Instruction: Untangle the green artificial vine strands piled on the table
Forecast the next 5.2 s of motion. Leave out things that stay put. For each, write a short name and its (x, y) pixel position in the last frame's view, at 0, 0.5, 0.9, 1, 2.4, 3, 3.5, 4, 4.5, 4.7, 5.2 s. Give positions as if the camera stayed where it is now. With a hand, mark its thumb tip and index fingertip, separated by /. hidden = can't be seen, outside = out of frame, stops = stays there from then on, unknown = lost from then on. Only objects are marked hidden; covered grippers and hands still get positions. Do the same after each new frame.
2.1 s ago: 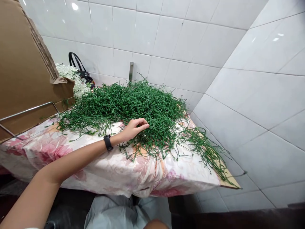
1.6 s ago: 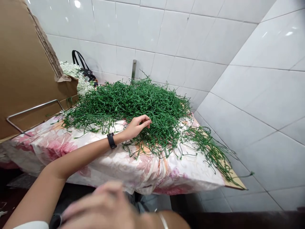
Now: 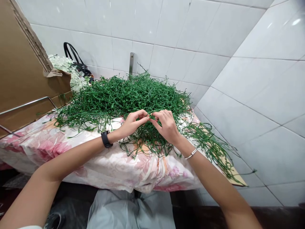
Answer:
green branched artificial vine sprig: (150, 120) (151, 119) (148, 120) (148, 122) (144, 124) (150, 125) (151, 124) (150, 125) (151, 123) (152, 124) (152, 110)
left hand: (150, 118)/(147, 120) (150, 116)/(148, 117) (149, 117)/(145, 120) (149, 118)/(146, 120) (147, 121)/(143, 126) (151, 121)/(149, 124) (151, 121)/(150, 124) (151, 119)/(149, 124) (150, 120)/(149, 121) (150, 122)/(150, 122) (146, 111)/(144, 113)
right hand: (152, 120)/(152, 115) (155, 115)/(153, 120) (151, 122)/(149, 118) (151, 123)/(149, 120) (150, 128)/(142, 123) (152, 121)/(154, 124) (155, 123)/(156, 116) (152, 125)/(153, 119) (153, 119)/(153, 126) (153, 119)/(157, 127) (172, 107)/(169, 108)

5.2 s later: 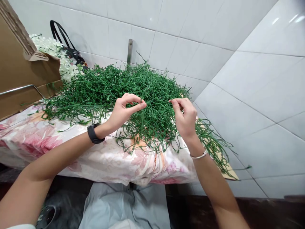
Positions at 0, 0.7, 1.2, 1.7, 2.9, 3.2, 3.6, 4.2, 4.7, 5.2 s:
green branched artificial vine sprig: (152, 104) (142, 81) (143, 60) (139, 85) (148, 118) (149, 117) (151, 118) (148, 115) (150, 116) (150, 118)
left hand: (145, 105)/(143, 106) (127, 78)/(130, 79) (123, 74)/(130, 73) (130, 83)/(127, 77) (149, 120)/(147, 117) (148, 120)/(147, 118) (151, 118)/(148, 119) (148, 116)/(147, 116) (151, 117)/(148, 118) (150, 117)/(147, 119)
right hand: (174, 101)/(171, 102) (168, 106)/(165, 106) (149, 119)/(146, 113) (162, 108)/(160, 100) (152, 119)/(152, 116) (154, 116)/(152, 117) (157, 115)/(153, 117) (156, 117)/(149, 114) (160, 115)/(152, 115) (156, 118)/(153, 117)

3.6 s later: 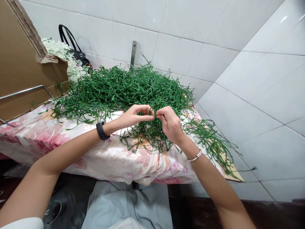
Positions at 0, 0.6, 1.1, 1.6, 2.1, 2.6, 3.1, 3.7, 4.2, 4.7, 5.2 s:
green branched artificial vine sprig: (154, 118) (152, 115) (154, 116) (154, 118) (152, 119) (151, 120) (152, 120) (152, 122) (153, 120) (149, 122) (151, 123)
right hand: (161, 115)/(157, 117) (160, 116)/(153, 113) (163, 115)/(156, 115) (160, 118)/(156, 117) (156, 116)/(156, 123) (156, 121)/(155, 118) (157, 117)/(156, 119) (158, 120)/(154, 119) (158, 116)/(160, 123) (153, 121)/(152, 117) (159, 120)/(156, 121)

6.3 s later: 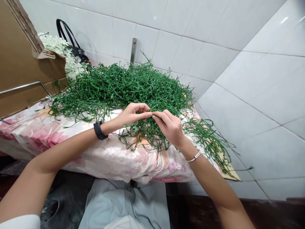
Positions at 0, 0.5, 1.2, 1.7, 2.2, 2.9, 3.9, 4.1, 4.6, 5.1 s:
green branched artificial vine sprig: (151, 119) (150, 112) (152, 122) (155, 120) (153, 120) (153, 121) (151, 121) (153, 123) stops
left hand: (152, 115)/(149, 117) (151, 111)/(148, 110) (154, 121)/(148, 119) (154, 120)/(149, 117) (151, 118)/(150, 116) (153, 119)/(151, 118) (153, 117)/(150, 116) stops
right hand: (156, 118)/(153, 115) (172, 105)/(167, 108) (154, 123)/(155, 122) (161, 115)/(158, 117) (155, 120)/(159, 117) (156, 120)/(155, 119) (154, 119)/(154, 121) (155, 115)/(153, 124) (152, 119)/(152, 114) (156, 115)/(155, 122)

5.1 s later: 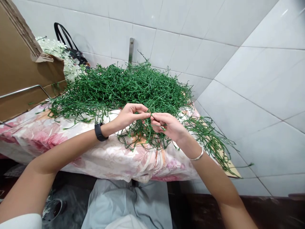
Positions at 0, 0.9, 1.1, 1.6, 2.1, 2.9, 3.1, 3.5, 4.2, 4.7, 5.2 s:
left hand: (150, 116)/(149, 114) (151, 116)/(148, 114) (150, 114)/(147, 113) (151, 117)/(148, 115) (149, 115)/(147, 115) (152, 119)/(148, 119) (151, 120)/(148, 119) (150, 116)/(148, 117) (151, 118)/(149, 118) (148, 110)/(146, 109) (151, 117)/(144, 115)
right hand: (153, 114)/(152, 120) (153, 116)/(155, 124) (151, 116)/(150, 117) (154, 116)/(154, 122) (154, 118)/(150, 114) (154, 116)/(154, 122) (153, 118)/(154, 122) (154, 120)/(153, 117) (151, 120)/(150, 126) (167, 105)/(164, 100) (150, 123)/(150, 119)

